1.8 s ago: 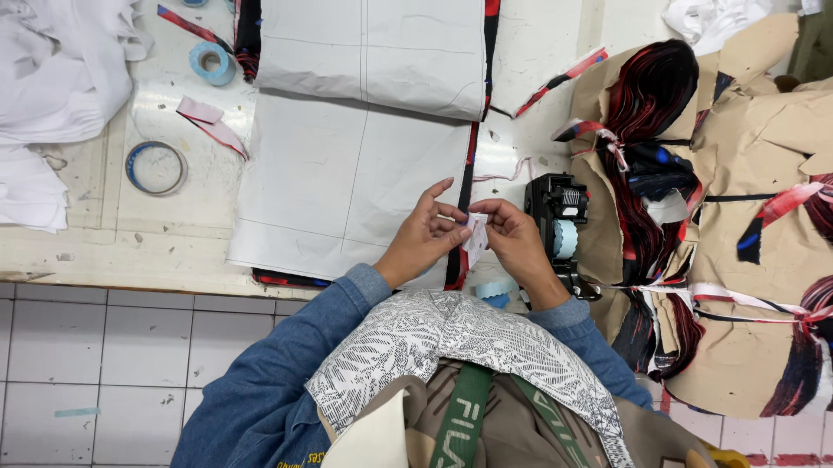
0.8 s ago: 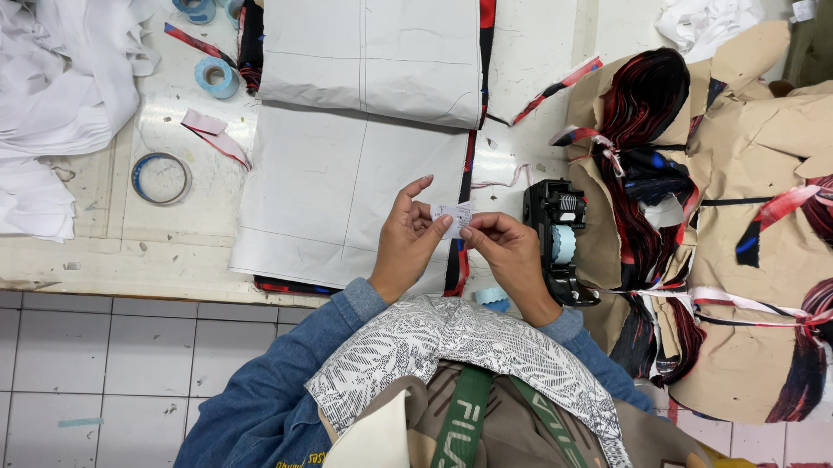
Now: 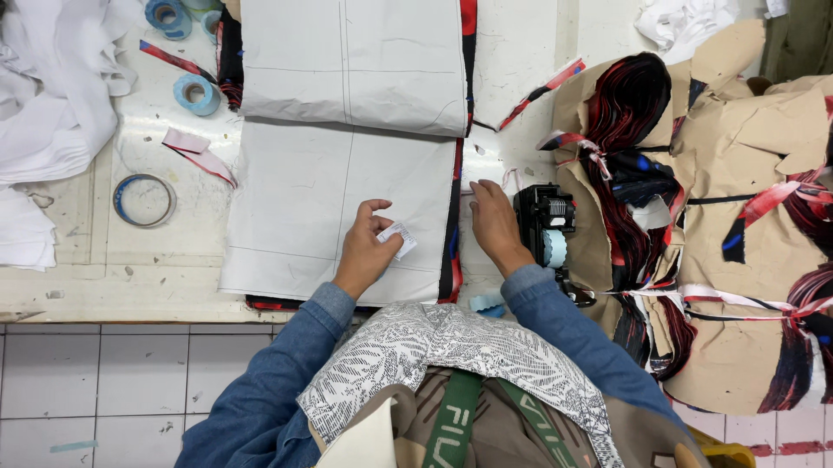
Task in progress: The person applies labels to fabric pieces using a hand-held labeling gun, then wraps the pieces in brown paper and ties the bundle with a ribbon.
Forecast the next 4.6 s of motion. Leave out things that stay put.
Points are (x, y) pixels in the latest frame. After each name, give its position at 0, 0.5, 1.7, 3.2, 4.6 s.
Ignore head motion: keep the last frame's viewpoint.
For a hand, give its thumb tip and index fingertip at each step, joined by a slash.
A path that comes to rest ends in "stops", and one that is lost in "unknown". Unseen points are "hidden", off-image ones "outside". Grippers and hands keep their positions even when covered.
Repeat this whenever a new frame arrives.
small white paper tag: (398, 241) (383, 207) (410, 193) (432, 193) (486, 154)
pink and white fabric ribbon: (199, 153) (475, 203) (420, 184) (414, 166) (197, 154)
stack of black and red fabric pieces: (349, 156) (349, 156) (349, 156) (349, 156) (373, 112)
left hand: (398, 246)/(390, 211) (376, 212)/(357, 175) (402, 197)/(375, 153) (378, 153)/(355, 122) outside
right hand: (474, 212)/(473, 197) (513, 222)/(515, 226) (411, 195)/(418, 199) (440, 196)/(436, 193) outside

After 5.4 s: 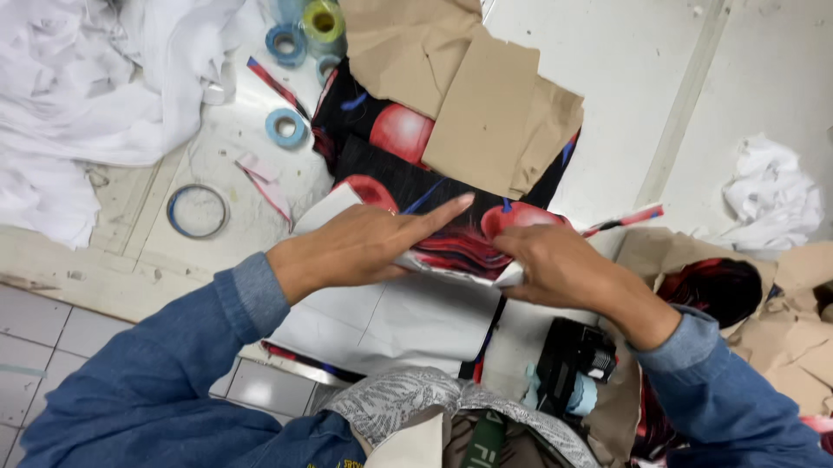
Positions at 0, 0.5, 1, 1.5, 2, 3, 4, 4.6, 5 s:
small white paper tag: (543, 270) (543, 270) (543, 270) (543, 270) (543, 254) (515, 351) (508, 344) (490, 335) (478, 330)
pink and white fabric ribbon: (264, 186) (264, 186) (264, 186) (264, 186) (543, 242) (253, 170) (325, 240) (524, 336) (370, 259)
stack of black and red fabric pieces: (436, 227) (405, 245) (407, 215) stops
small brown paper piece: (484, 114) (484, 114) (447, 189) (453, 314) stops
left hand: (408, 273)/(468, 203) (339, 393)/(360, 331) (310, 346)/(264, 281) (391, 310)/(365, 246) (473, 430)/(487, 365) (274, 206)/(260, 155) (390, 270)/(400, 223) (293, 204)/(290, 160) (422, 311)/(444, 265)
right hand: (511, 296)/(495, 255) (453, 267)/(474, 226) (474, 265)/(477, 255) (485, 328)/(470, 318) (530, 275)/(547, 261) (540, 380)/(526, 365) (545, 323)/(545, 306) (544, 358)/(535, 361) (462, 328)/(460, 343)

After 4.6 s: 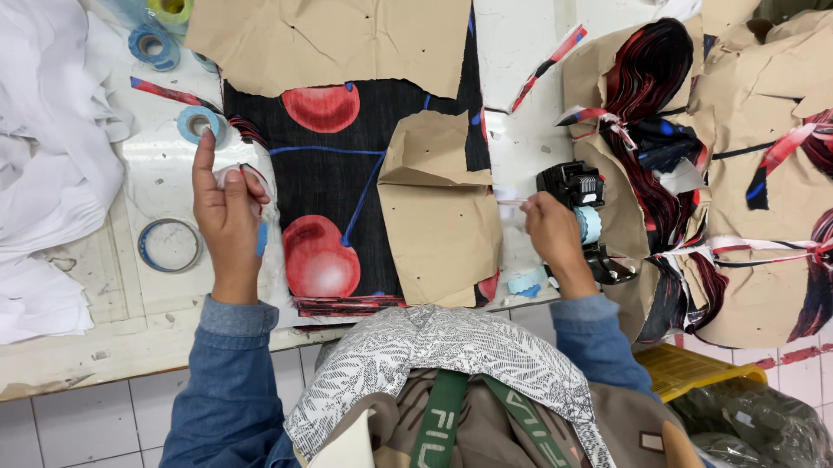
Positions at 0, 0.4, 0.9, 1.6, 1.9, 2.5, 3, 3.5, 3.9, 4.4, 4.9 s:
small white paper tag: (471, 205) (458, 206) (441, 206) (447, 212) (449, 215) (424, 200) (414, 208) (419, 200) (415, 205) (410, 212) hidden
pink and white fabric ribbon: (510, 203) (341, 203) (344, 209) (406, 227) (401, 222) (399, 191) (422, 202) (405, 200) (369, 200) (371, 201) (397, 163)
stack of black and red fabric pieces: (358, 162) (358, 162) (358, 162) (358, 162) (358, 162) (369, 157) (374, 158) (374, 155) (352, 150) (344, 149) (330, 143)
small brown paper piece: (439, 214) (439, 214) (439, 214) (439, 214) (439, 214) (418, 171) (419, 153) (413, 148) (392, 142) (389, 137) (374, 134)
large brown wrapping paper: (338, 45) (338, 45) (338, 45) (338, 45) (338, 45) (326, 30) (326, 33) (314, 35) (268, 38) (273, 21) (247, 29)
left hand: (234, 177)/(207, 138) (401, 214)/(396, 162) (394, 215)/(384, 171) (397, 223)/(413, 181) (391, 207)/(407, 190) (301, 186)/(283, 145) (337, 195)/(334, 193) (343, 195)/(340, 193) (333, 194)/(328, 191) (295, 201)/(285, 191) (354, 169)/(313, 115)
right hand: (535, 211)/(530, 218) (443, 211)/(449, 226) (413, 171)/(416, 195) (412, 230)/(412, 230) (397, 207)/(384, 211) (510, 187)/(526, 199) (564, 180)/(560, 190) (447, 175)/(452, 166) (343, 201)/(360, 229) (388, 186)/(405, 201) (389, 199)/(409, 214)

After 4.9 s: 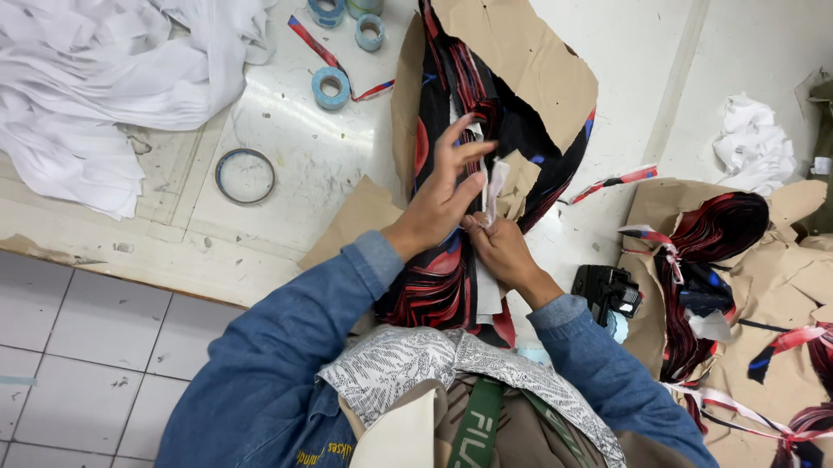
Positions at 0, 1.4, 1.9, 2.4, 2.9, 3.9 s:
small white paper tag: hidden (484, 244) (481, 245) (479, 246) (486, 243) (509, 283)
pink and white fabric ribbon: (489, 202) (478, 196) (472, 217) (472, 174) (467, 200) (520, 258)
stack of black and red fabric pieces: (475, 162) (475, 162) (475, 162) (475, 162) (475, 162) (558, 211)
small brown paper piece: (515, 186) (515, 186) (515, 186) (515, 186) (515, 186) (531, 299)
large brown wrapping paper: (527, 62) (527, 62) (527, 62) (527, 62) (527, 62) (621, 91)
left hand: (484, 194)/(475, 134) (459, 232)/(453, 179) (464, 257)/(475, 186) (469, 230)/(489, 215) (427, 161)/(383, 86) (582, 176)/(620, 133)
right hand: (472, 229)/(479, 249) (495, 195)/(469, 214) (474, 255)/(476, 259) (473, 230)/(465, 227) (490, 204)/(490, 188) (565, 191)/(577, 170)

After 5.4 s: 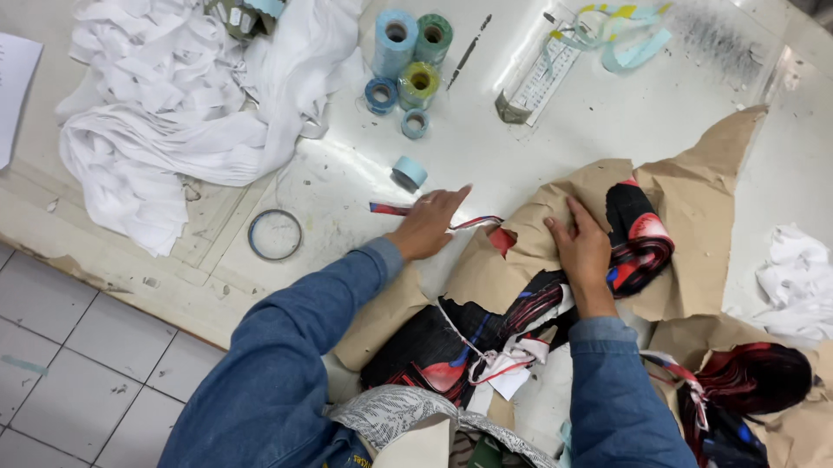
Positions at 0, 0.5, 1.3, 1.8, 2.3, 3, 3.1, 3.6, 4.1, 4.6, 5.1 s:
stack of black and red fabric pieces: (527, 306) (548, 305) (548, 305) (548, 305) (548, 305) (559, 313) (555, 310) stops
large brown wrapping paper: (573, 214) (710, 210) (710, 210) (710, 210) (710, 210) (643, 213) (638, 209) (679, 201) stops
red, black and blue fabric ribbon: (471, 222) (526, 192) (659, 233) (634, 251) (630, 263) (580, 249) (578, 248) (585, 215) (631, 241) (644, 255) (577, 253)
left hand: (458, 234)/(473, 196) (519, 161)/(517, 126) (596, 266)/(603, 226) (581, 246)/(619, 231) (595, 240)/(603, 246) (536, 163)/(537, 196) (525, 185)/(529, 214) (600, 173)/(596, 207) (579, 255)/(602, 217) (574, 271)/(627, 232) (557, 258)/(592, 238)
right hand: (549, 228)/(571, 206) (552, 231)/(573, 224) (610, 217)/(594, 243) (611, 262)/(594, 279) (592, 242)/(583, 236) (611, 310)/(611, 325) (607, 302)/(604, 314) (576, 243)/(570, 257) (591, 242)/(578, 270) (589, 262)/(582, 276) (577, 265)/(574, 264)

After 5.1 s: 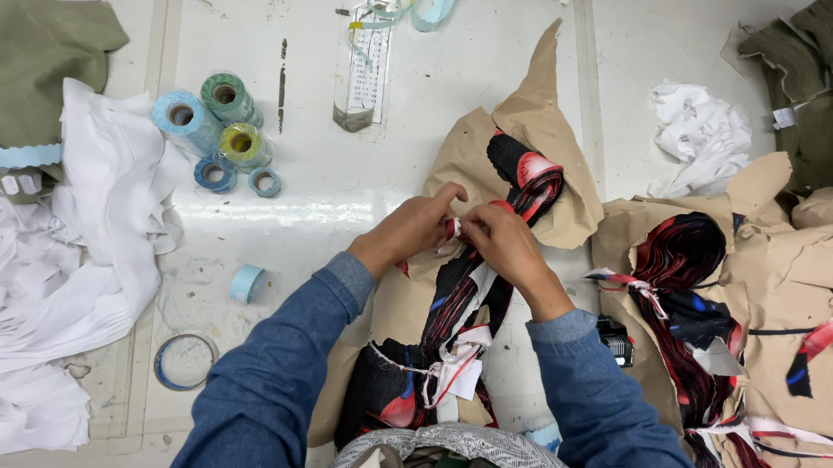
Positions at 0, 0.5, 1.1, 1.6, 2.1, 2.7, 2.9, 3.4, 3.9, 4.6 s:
small white paper tag: (461, 378) (461, 378) (461, 378) (482, 258) (567, 14) hidden hidden hidden hidden hidden
pink and white fabric ribbon: (442, 364) (442, 364) (442, 364) (462, 253) (553, 15) hidden hidden hidden hidden hidden
stack of black and red fabric pieces: (462, 292) (462, 292) (462, 292) (483, 193) (538, 39) (512, 94) stops
large brown wrapping paper: (518, 127) (518, 127) (518, 127) (502, 73) (466, 72) (481, 86) stops
red, black and blue fabric ribbon: (454, 227) (447, 217) (449, 223) (460, 131) hidden hidden hidden hidden hidden hidden
black labeling gun: (616, 342) (616, 342) (616, 342) (616, 342) (616, 342) (616, 342) (616, 342) (611, 388) (451, 352) (440, 365)
light blue label backing strip: (543, 434) (543, 434) (543, 434) (543, 434) (543, 434) (543, 434) (543, 434) (543, 434) (515, 380) (500, 388)
left hand: (447, 236)/(465, 204) (449, 211)/(468, 174) (373, 410)/(317, 326) (443, 339)/(374, 276) (436, 222)/(413, 176) (405, 340)/(406, 301) (414, 376)/(411, 331) (546, 428)/(522, 353) (475, 443)/(398, 376) (452, 417)/(371, 390)
right hand: (465, 235)/(464, 235) (460, 217)/(455, 211) (483, 354)/(506, 310) (467, 286)/(491, 238) (493, 109)/(513, 65) (503, 261)/(502, 228) (636, 419)/(651, 390) (592, 463)/(604, 440) (435, 419)/(437, 407) (755, 428)/(779, 411)

